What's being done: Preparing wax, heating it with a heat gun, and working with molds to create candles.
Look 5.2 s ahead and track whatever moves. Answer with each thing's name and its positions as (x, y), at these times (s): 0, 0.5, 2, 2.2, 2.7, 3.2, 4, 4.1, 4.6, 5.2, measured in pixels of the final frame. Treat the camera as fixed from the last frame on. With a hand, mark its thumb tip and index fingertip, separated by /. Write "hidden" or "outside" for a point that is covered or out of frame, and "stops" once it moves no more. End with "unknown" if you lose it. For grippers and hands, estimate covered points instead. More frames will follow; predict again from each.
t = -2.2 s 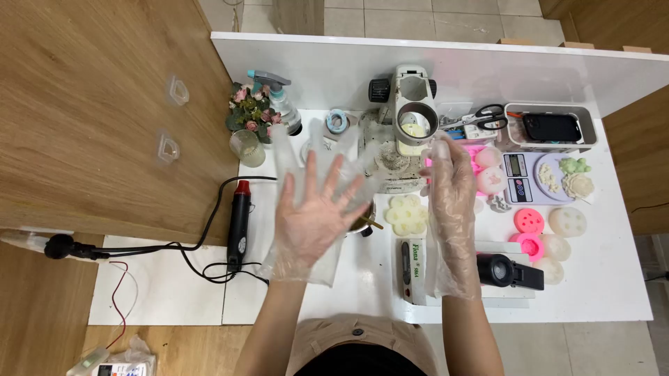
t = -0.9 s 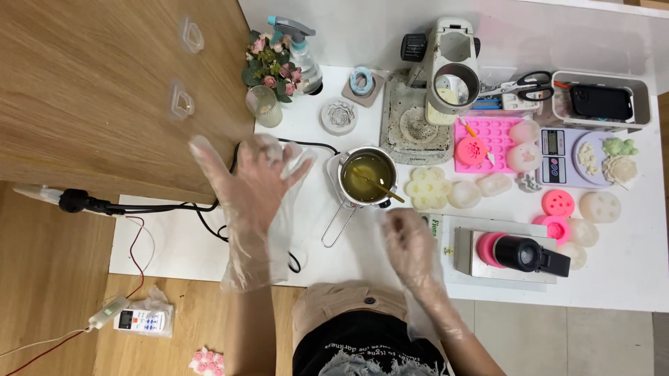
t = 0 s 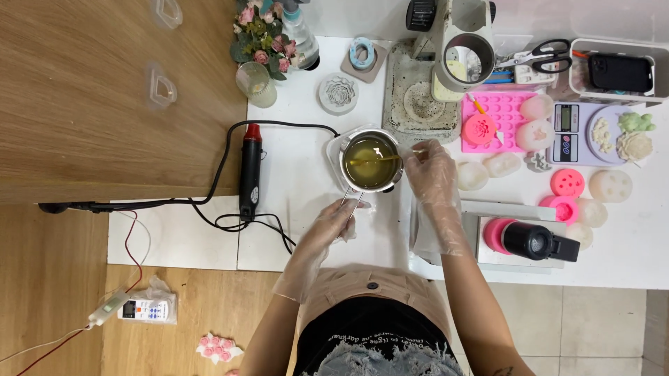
gold stirring spoon: (383, 159) (381, 155) (371, 155) (366, 157) (371, 164) (373, 171) (381, 167) (377, 165) (376, 167) (381, 159)
left hand: (353, 200)/(364, 208) (342, 192)/(366, 211) (340, 192)/(361, 208) (339, 191)/(359, 207) (338, 190)/(358, 204) (337, 189)/(356, 207) (335, 191)/(353, 208) (337, 190)/(352, 209) (333, 197)/(346, 226) (332, 196)/(338, 227)
right hand: (403, 149)/(416, 154) (399, 137)/(395, 144) (393, 140)/(392, 148) (384, 139)/(378, 142) (381, 144)/(379, 155) (385, 144)/(381, 155) (396, 138)/(392, 148) (391, 140)/(385, 147) (384, 144)/(382, 155) (398, 134)/(397, 142)

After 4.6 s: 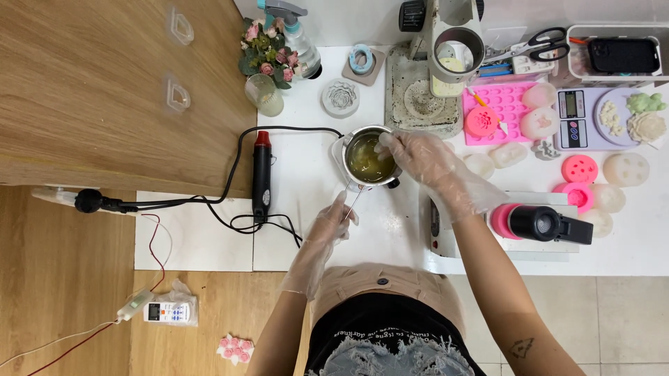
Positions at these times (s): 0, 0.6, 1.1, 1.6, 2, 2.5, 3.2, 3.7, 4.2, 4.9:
right hand: (384, 137)/(383, 149) (397, 127)/(397, 136) (397, 128)/(392, 136) (394, 128)/(392, 138) (398, 130)/(396, 138) (396, 129)/(391, 142) (387, 138)/(383, 147) (383, 139)/(377, 149) (390, 136)/(385, 149) (392, 134)/(393, 153)

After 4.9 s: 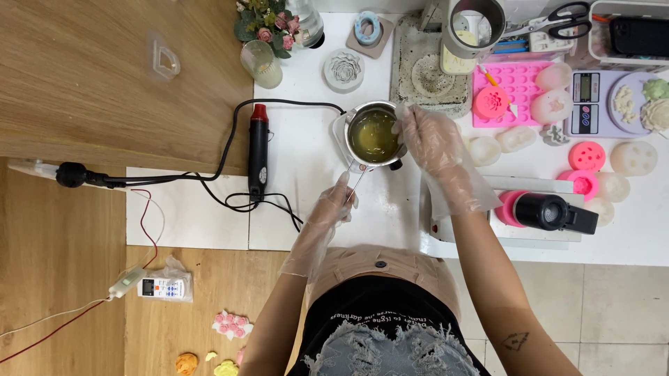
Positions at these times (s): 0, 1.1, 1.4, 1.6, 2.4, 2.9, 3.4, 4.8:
gold stirring spoon: (387, 133) (397, 114) (379, 123) (376, 118) (389, 115) (378, 120) stops
right hand: (402, 109)/(401, 129) (429, 94)/(417, 114) (411, 104)/(400, 116) (413, 100)/(402, 111) (420, 101)/(408, 113) (410, 106)/(401, 116) (407, 103)/(397, 117) (413, 107)/(403, 119)

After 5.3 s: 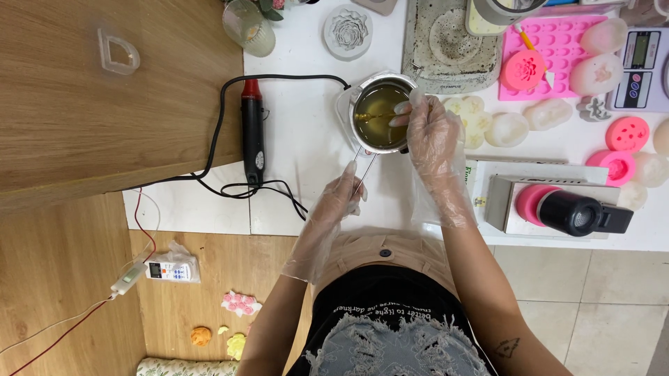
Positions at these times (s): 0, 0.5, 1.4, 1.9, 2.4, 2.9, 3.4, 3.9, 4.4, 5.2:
gold stirring spoon: (378, 116) (378, 114) (380, 115) (389, 111) (391, 112) (388, 112) (384, 107) (394, 99) stops
black handheld fan: (578, 212) (578, 212) (578, 212) (578, 212) (578, 212) (578, 212) (578, 212) (578, 212) (578, 212) (534, 205)
left hand: (350, 165)/(359, 198) (350, 164)/(359, 197) (350, 164)/(360, 197) (347, 165)/(359, 197) (345, 164)/(357, 192) (338, 160)/(350, 187) (336, 160)/(349, 188) (314, 173)/(331, 194) (284, 206)/(303, 223) outside
right hand: (414, 92)/(402, 110) (415, 92)/(402, 109) (401, 91)/(393, 109) (418, 84)/(408, 99) (413, 84)/(411, 97) (412, 84)/(408, 95) (406, 81)/(400, 95) (434, 135)/(454, 100) (601, 230)/(633, 191) (523, 223)/(548, 187)

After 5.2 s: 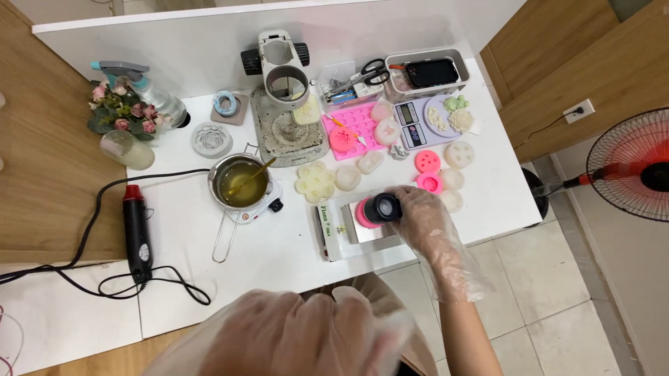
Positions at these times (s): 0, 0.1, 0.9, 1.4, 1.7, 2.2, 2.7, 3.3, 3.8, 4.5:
black handheld fan: (386, 208) (381, 208) (393, 214) (416, 168) (450, 98) (434, 44) (448, 46) (409, 70) (426, 73) (405, 69)
round pink mold filled with wax: (365, 214) (365, 214) (365, 214) (383, 201) (365, 119) (364, 60) (360, 79) (358, 83) (363, 86) (362, 75)
left hand: (394, 325)/(340, 318) (388, 297)/(333, 289) (367, 245)/(329, 203) (396, 210)/(368, 187) (386, 128)/(341, 97) (397, 71)/(325, 33) (354, 71)/(332, 50) (308, 92)/(325, 58) (308, 91)/(333, 62) (332, 86)/(341, 54)
right hand: (390, 225)/(389, 193) (388, 223)/(388, 193) (403, 225)/(399, 195) (413, 195)/(410, 185) (425, 130)/(422, 126) (428, 68)/(408, 62) (448, 66)/(419, 60) (394, 103)/(397, 83) (399, 113)/(415, 82) (406, 78)/(384, 88)

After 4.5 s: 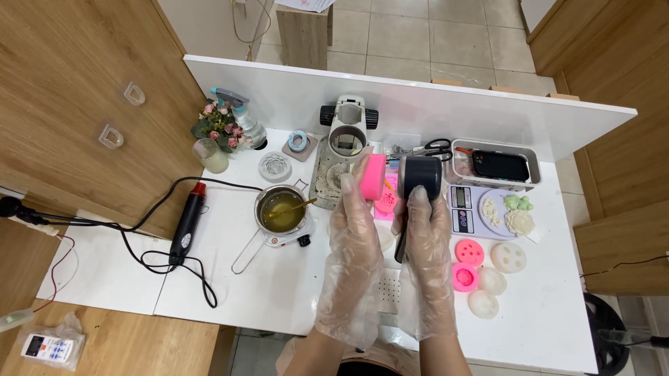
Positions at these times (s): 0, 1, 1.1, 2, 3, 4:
black handheld fan: (419, 181) (408, 178) (407, 177) (396, 184) (408, 179) (431, 189)
round pink mold filled with wax: (372, 176) (369, 174) (369, 173) (358, 174) (361, 172) (381, 187)
left hand: (341, 179)/(369, 154) (345, 181)/(362, 152) (343, 180)/(362, 150) (330, 181)/(349, 154) (327, 178)/(350, 150) (342, 181)/(364, 161)
right hand: (419, 188)/(403, 188) (418, 186)/(385, 196) (418, 186)/(388, 196) (399, 193)/(382, 199) (405, 190)/(396, 190) (414, 207)/(428, 193)

